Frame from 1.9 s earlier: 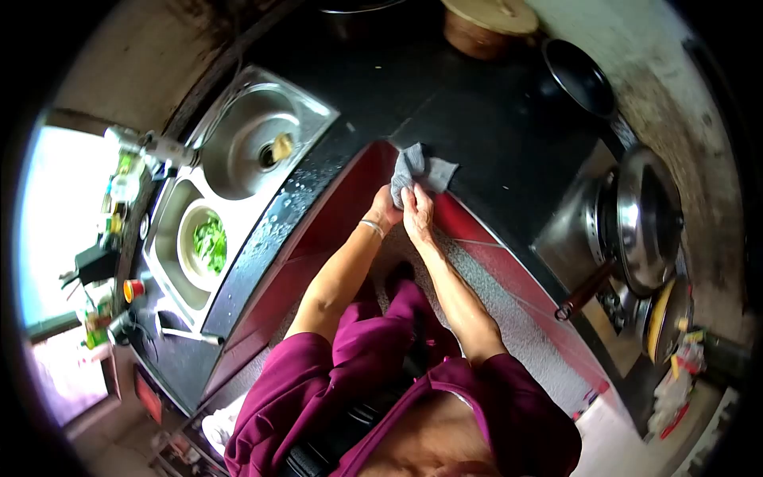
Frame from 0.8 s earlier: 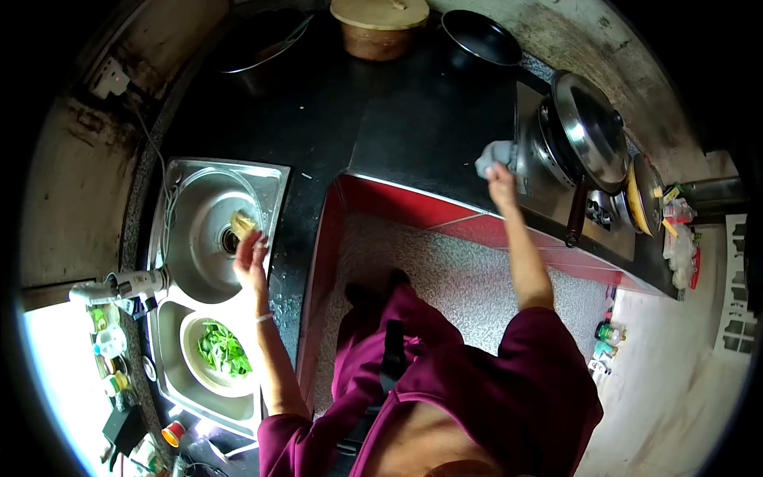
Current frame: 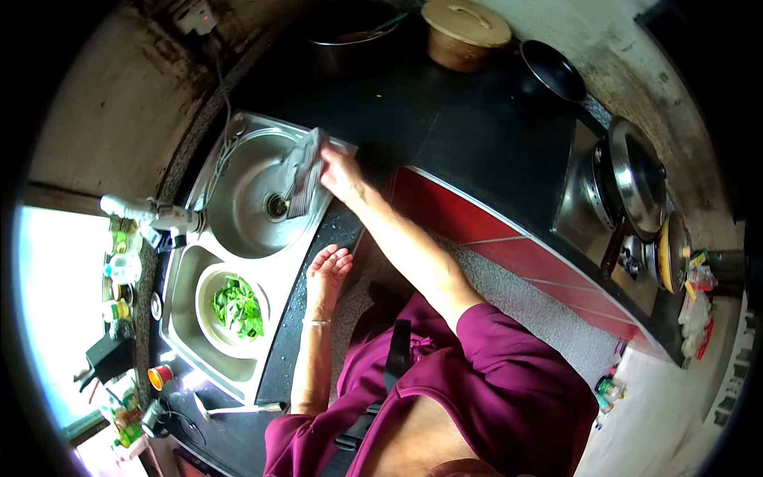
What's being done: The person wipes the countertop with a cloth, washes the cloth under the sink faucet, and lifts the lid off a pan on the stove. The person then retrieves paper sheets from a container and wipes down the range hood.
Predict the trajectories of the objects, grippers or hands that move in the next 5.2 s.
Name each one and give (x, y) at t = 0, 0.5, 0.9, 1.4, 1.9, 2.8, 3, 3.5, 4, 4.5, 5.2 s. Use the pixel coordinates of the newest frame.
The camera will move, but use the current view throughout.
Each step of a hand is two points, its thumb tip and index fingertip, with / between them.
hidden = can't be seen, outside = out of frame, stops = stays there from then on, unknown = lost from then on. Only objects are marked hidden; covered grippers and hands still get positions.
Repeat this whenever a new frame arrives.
gray cleaning cloth: (304, 173) (400, 79) (376, 90) (313, 203) (422, 98) (437, 105) (373, 126) (285, 77) (326, 114) (348, 115) (305, 254)
left hand: (333, 256)/(335, 247) (351, 238)/(357, 232) (378, 219)/(384, 214) (351, 259)/(364, 251) (365, 246)/(380, 238) (403, 198)/(415, 195) (400, 199)/(411, 195) (375, 217)/(385, 209) (370, 215)/(380, 206) (376, 231)/(383, 223) (331, 349)/(334, 336)
right hand: (322, 144)/(316, 139) (401, 66)/(394, 67) (369, 104)/(371, 98) (308, 210)/(306, 215) (454, 90)/(442, 86) (434, 118)/(438, 117) (385, 125)/(377, 128) (286, 85)/(285, 80) (345, 131)/(338, 128) (363, 117)/(357, 113) (305, 276)/(308, 268)

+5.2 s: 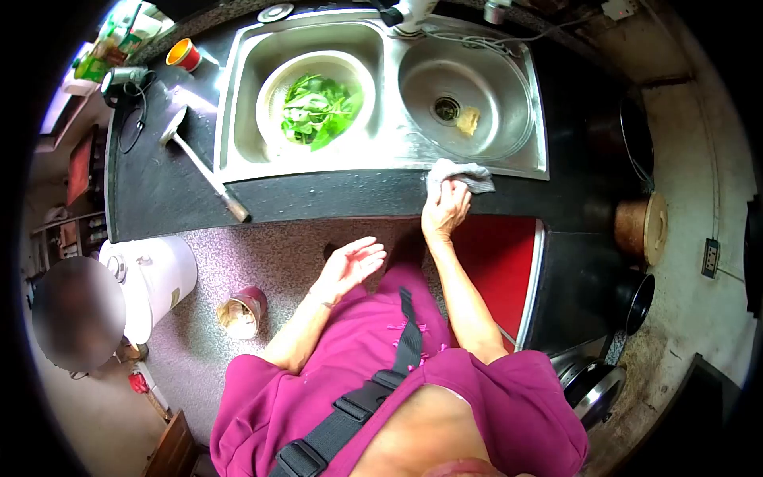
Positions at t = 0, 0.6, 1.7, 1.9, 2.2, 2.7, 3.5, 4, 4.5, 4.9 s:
gray cleaning cloth: (459, 176) (336, 186) (213, 189) (178, 175) (189, 127) (155, 134) (154, 123) (134, 166) (157, 174) (172, 153)
long metal spatula: (200, 166) (188, 162) (122, 211) (112, 223) (109, 234) (113, 232) (114, 223) (120, 243) (133, 231) (141, 213)
left hand: (359, 244)/(374, 239) (236, 189)/(196, 177) (135, 232)/(131, 223) (125, 243)/(122, 234) (122, 258)/(119, 250) (122, 251)/(119, 242) (123, 242)/(121, 234) (129, 264)/(126, 256) (142, 260)/(138, 251) (147, 243)/(143, 233)
right hand: (436, 184)/(443, 183) (348, 174)/(344, 172) (200, 237)/(195, 203) (178, 204)/(170, 189) (199, 117)/(194, 110) (171, 154)/(158, 151) (159, 132)/(149, 127) (128, 184)/(122, 176) (160, 175)/(153, 171) (164, 178)/(154, 175)

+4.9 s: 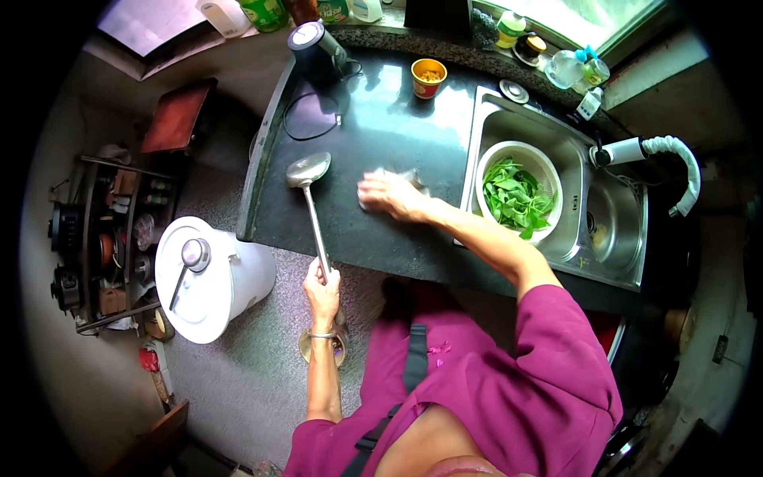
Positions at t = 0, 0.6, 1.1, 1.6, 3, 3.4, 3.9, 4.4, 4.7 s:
gray cleaning cloth: (402, 184) (421, 176) (439, 155) (434, 217) (383, 251) (388, 234) (490, 284) (433, 237) (457, 248)
long metal spatula: (316, 227) (313, 196) (307, 207) stops
left hand: (336, 270)/(329, 256) (329, 243)/(312, 226) (347, 265)/(343, 257) (397, 273)/(416, 275) (384, 313)/(387, 301) (372, 318)/(376, 309) (385, 323)/(390, 316) (404, 324)/(408, 317) (412, 333)/(414, 326)
right hand: (378, 204)/(364, 195) (421, 184)/(408, 171) (434, 155)/(429, 133) (439, 213)/(418, 198) (392, 235)/(377, 234) (361, 255)/(368, 227) (491, 296)/(490, 274) (397, 238)/(401, 230) (434, 269)/(439, 252)

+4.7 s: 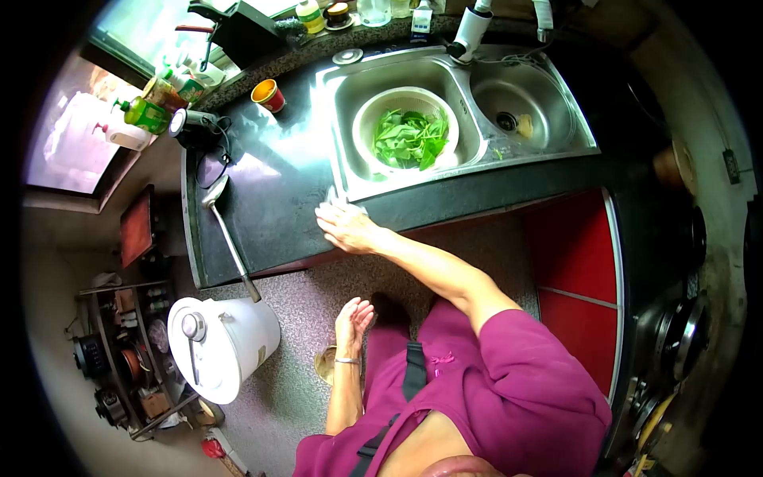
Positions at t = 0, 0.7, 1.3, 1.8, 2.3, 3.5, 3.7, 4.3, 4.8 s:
gray cleaning cloth: (340, 205) (588, 167) (539, 178) (546, 163) (499, 146) (588, 107) (586, 108) (581, 110) (577, 112)
left hand: (354, 304)/(358, 298) (457, 255)/(458, 253) (514, 200)/(516, 200) (478, 162)/(479, 164) (467, 145)/(465, 146) (479, 142)/(477, 142) (484, 141)/(482, 141) (491, 141)/(489, 142) (489, 135)/(487, 135)
right hand: (329, 234)/(324, 217) (591, 154)/(589, 148) (518, 175)/(516, 170) (548, 169)/(546, 160) (508, 157)/(507, 155) (574, 114)/(572, 113) (557, 124)/(557, 123) (564, 98)/(560, 94) (579, 122)/(577, 119)

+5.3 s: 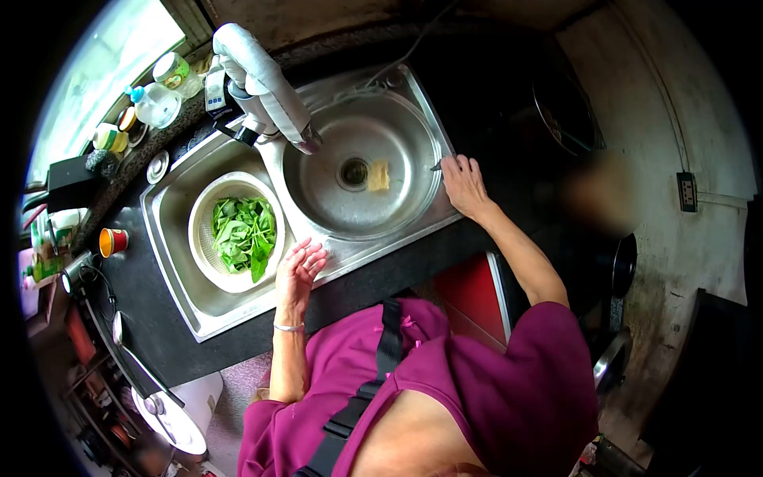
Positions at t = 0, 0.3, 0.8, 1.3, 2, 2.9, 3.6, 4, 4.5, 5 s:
gray cleaning cloth: (442, 166) (445, 203) (425, 132) (405, 72) (403, 69) (232, 202) (176, 148) (199, 125) (232, 111) (239, 102)
white and blue tube: (216, 88) (216, 88) (216, 88) (216, 88) (216, 88) (216, 88) (216, 88) (216, 88) (230, 60) (236, 54)
left hand: (301, 250)/(308, 240) (298, 256)/(305, 247) (283, 257)/(289, 248) (271, 236)/(278, 226) (272, 244)/(280, 235) (234, 214)/(227, 197) (182, 151)/(173, 141) (210, 130)/(198, 119) (234, 123)/(222, 106) (236, 117)/(231, 95)
right hand: (449, 177)/(449, 168) (444, 214)/(445, 213) (401, 140)/(402, 134) (400, 83)/(401, 79) (398, 79)/(401, 77) (234, 185)/(232, 180) (319, 97)/(313, 92) (219, 85)/(211, 82) (236, 60)/(223, 62) (242, 57)/(230, 59)

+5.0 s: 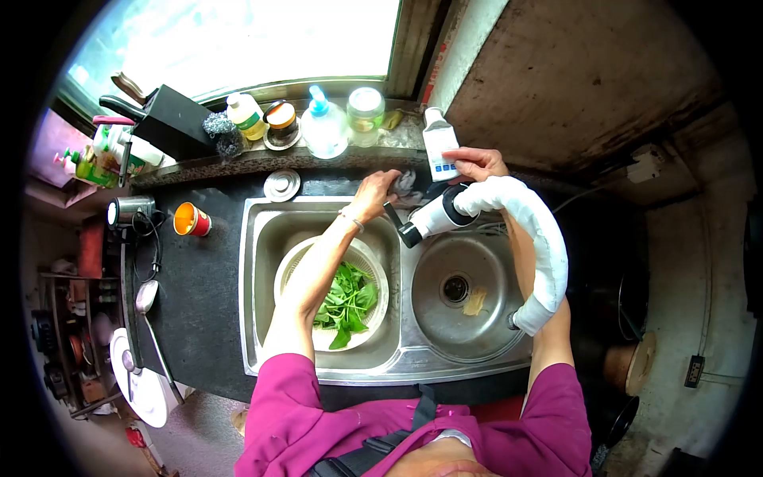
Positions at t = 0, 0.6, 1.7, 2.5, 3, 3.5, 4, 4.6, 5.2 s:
gray cleaning cloth: (405, 185) (333, 185) (422, 190) (421, 189) (428, 189) hidden hidden hidden (540, 204)
white and blue tube: (440, 147) (447, 149) (400, 113) (397, 142) (395, 140) (392, 141) stops
left hand: (397, 198)/(400, 172) (319, 193)/(323, 175) (406, 206)/(414, 182) (409, 200)/(410, 177) (407, 172)/(400, 170) (404, 166)/(399, 167) (397, 176)/(392, 170) (375, 191)/(373, 182) (343, 211)/(343, 203)
right hand: (455, 164)/(443, 157) (466, 163)/(456, 157) (420, 127)/(405, 123) (422, 149)/(407, 135) (433, 193)/(418, 182) (456, 200)/(451, 197) (524, 199)/(520, 200) (480, 198)/(475, 191) (572, 216)/(572, 215)

